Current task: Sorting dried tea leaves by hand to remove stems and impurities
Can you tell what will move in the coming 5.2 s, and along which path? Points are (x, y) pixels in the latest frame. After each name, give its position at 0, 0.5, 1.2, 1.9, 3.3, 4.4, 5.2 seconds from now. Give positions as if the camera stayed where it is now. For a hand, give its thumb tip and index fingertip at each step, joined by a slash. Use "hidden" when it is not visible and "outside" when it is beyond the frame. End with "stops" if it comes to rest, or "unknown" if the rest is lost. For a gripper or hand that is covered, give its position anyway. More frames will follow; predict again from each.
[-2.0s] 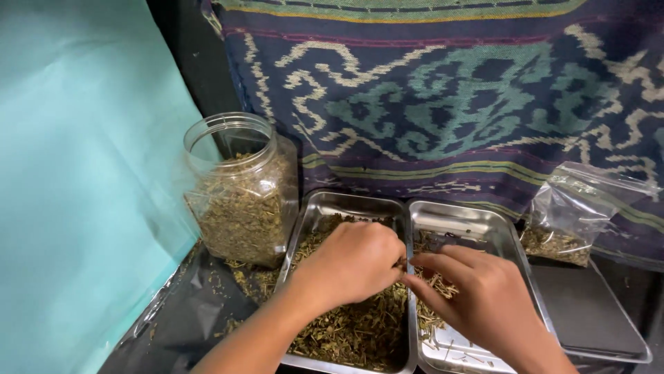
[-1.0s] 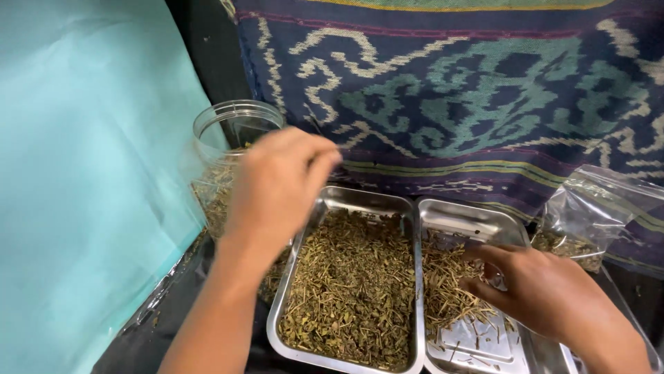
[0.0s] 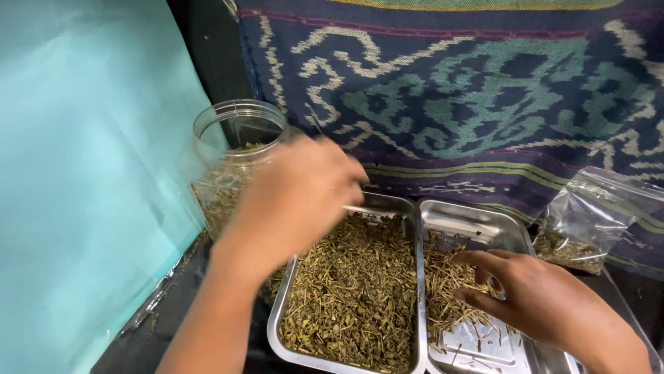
pinch of dried tea leaves: hidden hidden (404, 238) (429, 269) (427, 255) hidden hidden
left hand: (354, 179)/(359, 176) (356, 257)/(358, 272) (399, 241)/(400, 236) (423, 281)/(420, 273) (429, 261)/(425, 256) (255, 119)/(254, 114) (356, 159)/(358, 142)
right hand: (461, 294)/(458, 261) (463, 299)/(459, 266) (455, 296)/(456, 265) (451, 281)/(454, 280) (445, 269)/(443, 246) (464, 292)/(472, 295) (405, 290)/(405, 278)

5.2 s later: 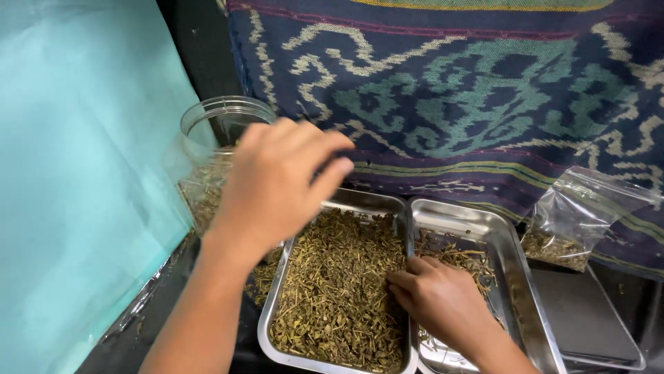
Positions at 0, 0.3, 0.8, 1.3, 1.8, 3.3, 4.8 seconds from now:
left hand: (345, 156)/(348, 139) (373, 212)/(375, 196) (371, 220)/(370, 208) (364, 233)/(358, 229) (357, 250)/(357, 226) (359, 252)/(359, 228) (359, 251)/(353, 235)
right hand: (394, 287)/(394, 276) (406, 293)/(407, 286) (461, 271)/(472, 289) (448, 278)/(449, 254) (394, 307)/(395, 299) (422, 282)/(419, 274) (400, 305)/(393, 290)

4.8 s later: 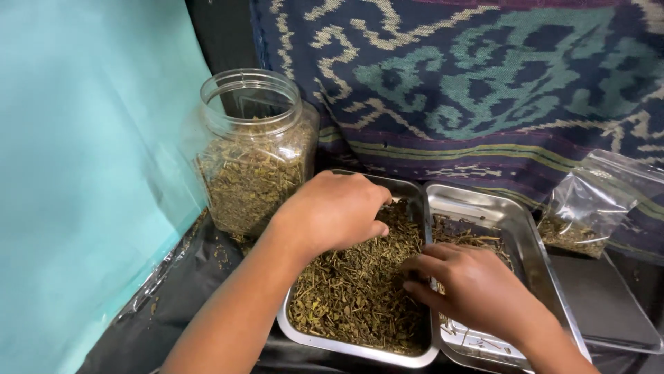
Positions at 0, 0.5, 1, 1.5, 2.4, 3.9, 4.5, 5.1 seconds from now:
left hand: (377, 230)/(370, 214) (374, 229)/(366, 215) (378, 232)/(376, 213) (384, 205)/(374, 207) (376, 181)/(375, 187) (371, 216)/(365, 207) (356, 220)/(345, 220) (354, 224)/(342, 218)
right hand: (415, 286)/(409, 271) (376, 263)/(375, 248) (475, 267)/(468, 260) (471, 276)/(460, 269) (455, 183)/(469, 192) (446, 234)/(449, 228) (401, 264)/(404, 255) (356, 288)/(365, 279)

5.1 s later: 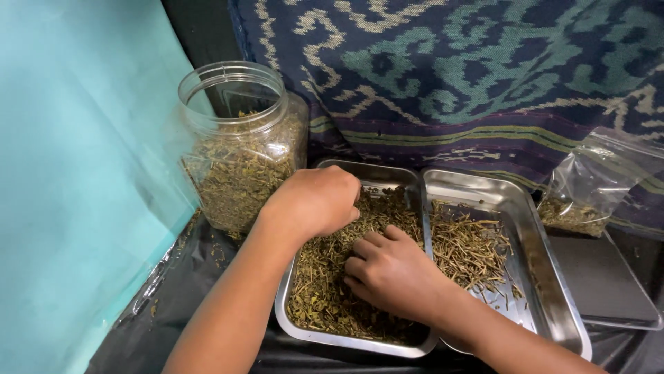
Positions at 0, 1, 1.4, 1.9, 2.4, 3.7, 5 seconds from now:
left hand: (347, 215)/(334, 209) (357, 217)/(335, 212) (347, 226)/(340, 224) (345, 230)/(347, 237) (368, 236)/(359, 233) (362, 234)/(363, 247) (392, 230)/(394, 226)
right hand: (352, 279)/(361, 270) (437, 241)/(433, 233) (475, 241)/(472, 237) (478, 238)/(472, 222) (473, 240)/(466, 221) (466, 242)/(461, 218) (425, 246)/(428, 242)

